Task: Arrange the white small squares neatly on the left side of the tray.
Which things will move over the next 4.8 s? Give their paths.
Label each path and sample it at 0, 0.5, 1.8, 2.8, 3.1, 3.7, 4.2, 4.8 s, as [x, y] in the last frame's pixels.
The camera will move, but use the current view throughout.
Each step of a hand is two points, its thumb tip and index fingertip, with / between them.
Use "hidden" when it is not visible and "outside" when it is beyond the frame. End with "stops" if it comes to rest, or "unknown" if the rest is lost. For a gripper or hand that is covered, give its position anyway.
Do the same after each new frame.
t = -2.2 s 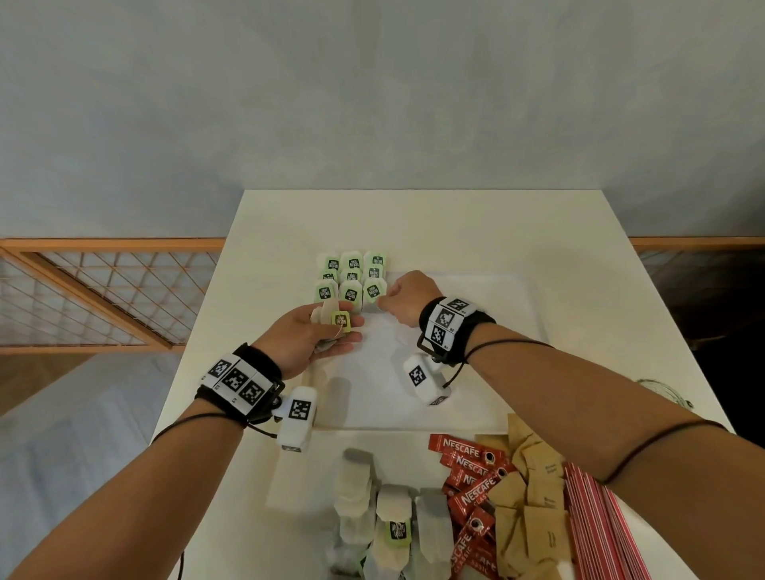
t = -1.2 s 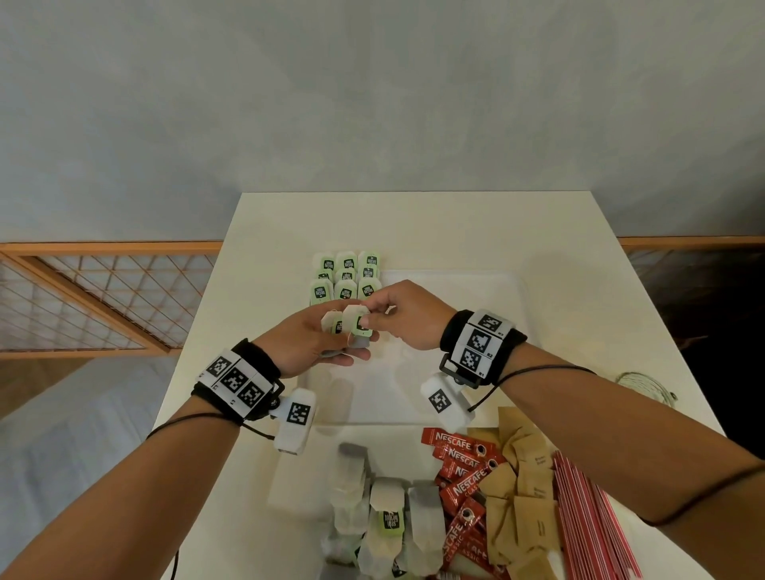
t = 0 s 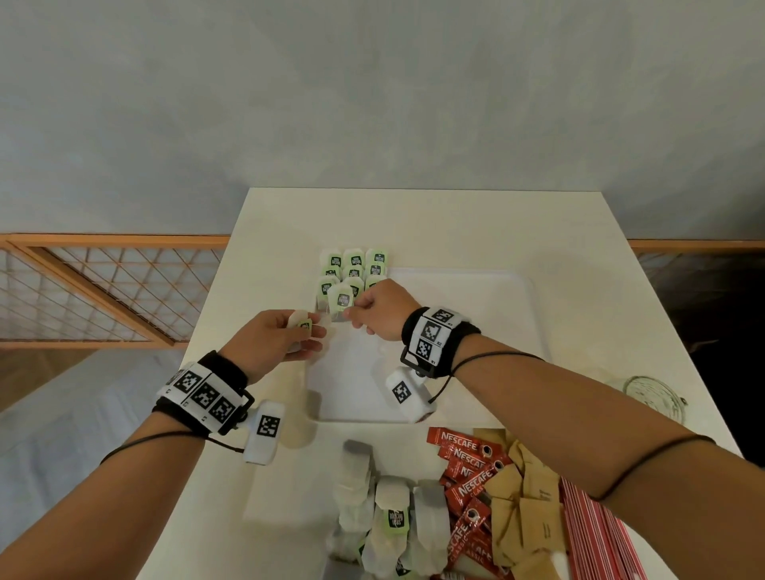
white tea bag with green tag: [300, 323] [299, 326] [354, 312] [358, 304] [352, 304] stops
left hand: [308, 331]/[320, 325] [308, 333]/[323, 319] [355, 318]/[351, 318] [334, 322]/[330, 322] [328, 319]/[330, 321] [337, 347]/[337, 332] [352, 517]/[370, 458] [364, 473]/[361, 465]
right hand: [348, 310]/[358, 328] [327, 316]/[352, 331] [357, 316]/[366, 323] [362, 313]/[374, 322] [353, 314]/[367, 317] [363, 313]/[377, 329] [428, 457]/[422, 444] [420, 522]/[410, 469]

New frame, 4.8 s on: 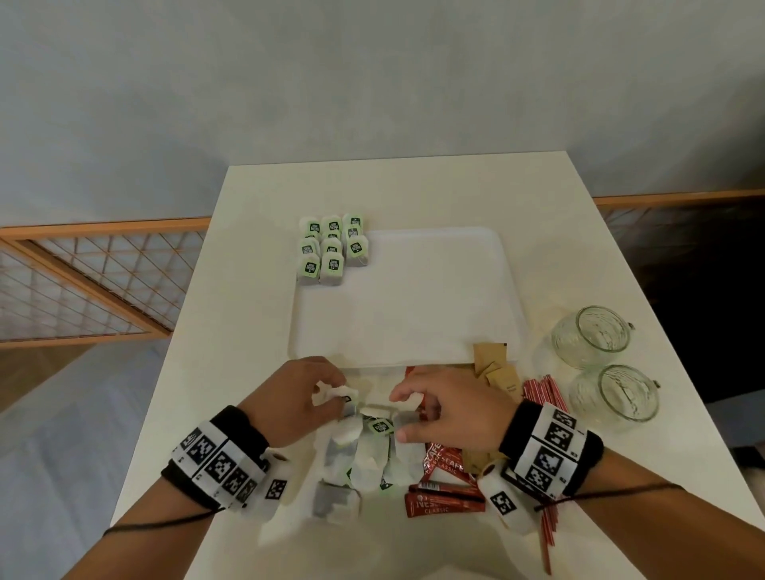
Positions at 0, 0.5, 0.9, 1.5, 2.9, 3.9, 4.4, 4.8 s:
white tea bag with green tag: hidden hidden hidden hidden [369, 361] [370, 358] [365, 347] [372, 301]
white tea bag with green tag: hidden hidden hidden hidden hidden [341, 334] [335, 323] [320, 317]
white tea bag with green tag: hidden hidden hidden hidden hidden [328, 349] [319, 335] [298, 325]
left hand: [345, 402]/[343, 397] [337, 399]/[334, 402] [334, 391]/[336, 399] [344, 388]/[343, 380] [358, 352]/[366, 351] [358, 347]/[354, 335] [349, 333]/[344, 326] [325, 317]/[325, 314]
right hand: [394, 435]/[387, 397] [375, 463]/[367, 403] [376, 402]/[372, 406] [365, 457]/[363, 414] [372, 347]/[374, 371] [371, 358]/[366, 353] [369, 349]/[373, 353] [378, 304]/[385, 311]

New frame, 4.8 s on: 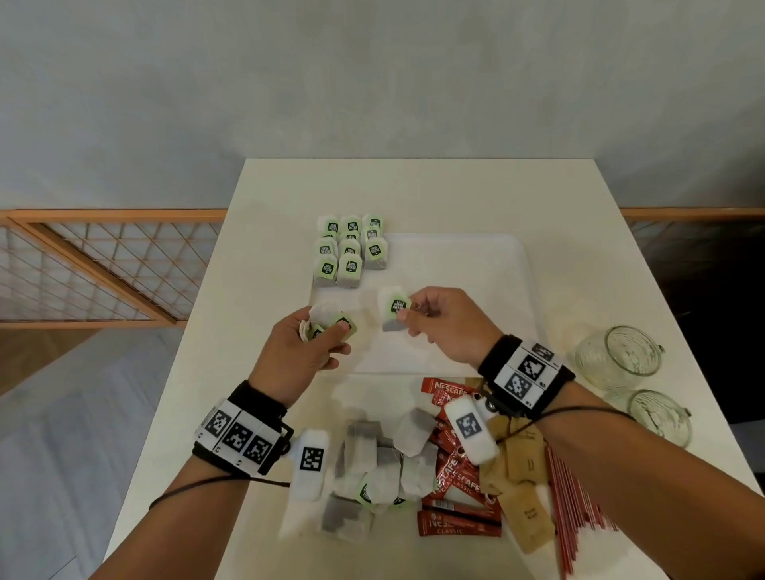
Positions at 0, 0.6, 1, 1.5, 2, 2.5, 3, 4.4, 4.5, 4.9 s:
white tea bag with green tag: [393, 309] [371, 267] [370, 265] [367, 266] [369, 259] stops
white tea bag with green tag: [339, 323] [339, 288] [345, 279] [342, 279] [358, 280] [360, 278] [340, 282] hidden hidden hidden
white tea bag with green tag: [317, 330] hidden hidden hidden hidden hidden hidden [325, 298] [327, 299] [333, 301]
left hand: [345, 323]/[345, 320] [339, 293]/[343, 292] [348, 285]/[350, 285] [345, 285]/[345, 283] [340, 292]/[353, 283] [337, 304]/[354, 278] [331, 285]/[330, 288] [329, 321]/[334, 267] [330, 321]/[336, 265] [339, 322]/[342, 260]
right hand: [400, 312]/[406, 320] [376, 271]/[389, 280] [373, 268]/[392, 280] [375, 258]/[387, 262] [372, 282]/[377, 279] [363, 278]/[377, 293] [346, 285]/[349, 295] [332, 298]/[320, 287] [337, 299]/[335, 303] [340, 297]/[329, 283]

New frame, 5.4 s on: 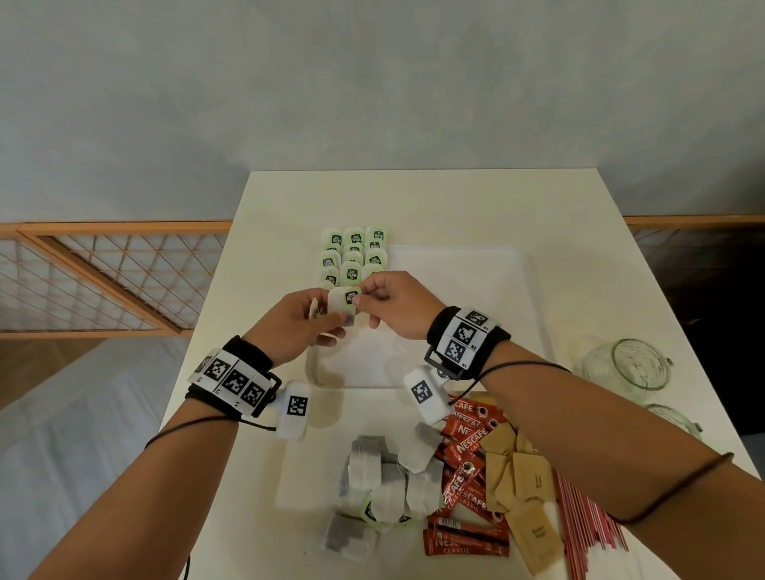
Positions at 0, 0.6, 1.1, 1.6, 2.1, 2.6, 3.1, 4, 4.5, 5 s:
white tea bag with green tag: [344, 303] [341, 307] [353, 283] [347, 290] stops
white tea bag with green tag: [314, 307] [307, 309] [309, 314] [318, 324] [337, 325] [349, 308] [357, 313] [374, 290] stops
left hand: [341, 315]/[346, 310] [332, 307]/[335, 315] [335, 322]/[339, 313] [320, 346]/[343, 319] [339, 350]/[363, 330] [354, 316]/[345, 314] [352, 319]/[355, 315] [331, 316]/[331, 309] [335, 327]/[334, 320] [363, 458]/[359, 454]
right hand: [357, 296]/[360, 302] [345, 310]/[348, 312] [360, 289]/[367, 299] [349, 296]/[359, 299] [338, 313]/[336, 309] [356, 296]/[358, 298] [365, 315]/[369, 318] [376, 295]/[387, 296] [371, 304]/[381, 300] [418, 431]/[412, 425]

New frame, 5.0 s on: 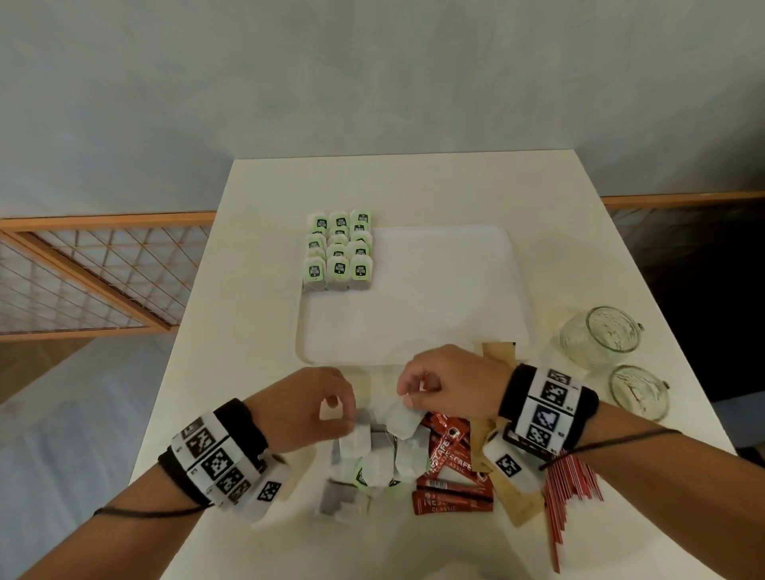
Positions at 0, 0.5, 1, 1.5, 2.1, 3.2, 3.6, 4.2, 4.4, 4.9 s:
white tea bag with green tag: hidden hidden hidden [407, 415] [385, 370] [381, 353] [382, 306] [312, 288] stops
white tea bag with green tag: hidden hidden hidden hidden hidden [345, 350] [319, 346] [288, 334] [285, 334] [300, 333]
small bunch of white tea bags: hidden hidden hidden [360, 408] [341, 378] [323, 353] [299, 351] [270, 342] [267, 342] [281, 342]
heap of white tea bags: [378, 454] [385, 458] [397, 447] [382, 460] [360, 451] stops
left hand: [352, 426]/[349, 423] [370, 503]/[379, 432] [388, 463]/[393, 428] [366, 420]/[367, 409] [352, 381]/[358, 374] [360, 357]/[361, 357] [333, 352]/[334, 351] [302, 341]/[307, 342] [298, 342]/[302, 340] [316, 339]/[317, 341]
right hand: [405, 400]/[399, 394] [423, 478]/[399, 425] [411, 463]/[400, 427] [409, 405]/[419, 412] [393, 365]/[384, 364] [387, 356]/[392, 367] [388, 308]/[394, 318] [317, 288]/[325, 296] [313, 291]/[324, 304] [308, 305]/[321, 317]

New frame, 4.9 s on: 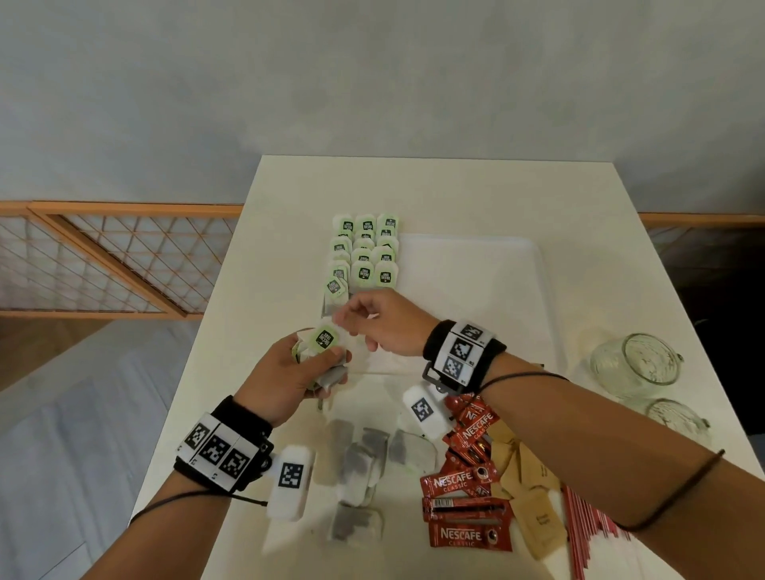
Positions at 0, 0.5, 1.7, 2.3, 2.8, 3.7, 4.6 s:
white tea bag with green tag: [325, 342] [346, 340] [360, 335] [361, 293] stops
white tea bag with green tag: hidden hidden [337, 362] [340, 359] [354, 358] [390, 320] [399, 328]
small bunch of white tea bags: [305, 348] [313, 349] [318, 342] [318, 343] [322, 343] [318, 339] [350, 318]
left hand: [340, 348]/[340, 348] [345, 350]/[345, 342] [347, 343]/[341, 340] [339, 366]/[343, 337] [355, 364]/[349, 328] [352, 352]/[338, 339] [385, 327]/[382, 324]
right hand: [334, 312]/[346, 324] [354, 328]/[360, 329] [368, 340]/[373, 351] [368, 299]/[390, 310] [355, 309]/[371, 328] [401, 315]/[402, 323] [411, 326]/[409, 331]

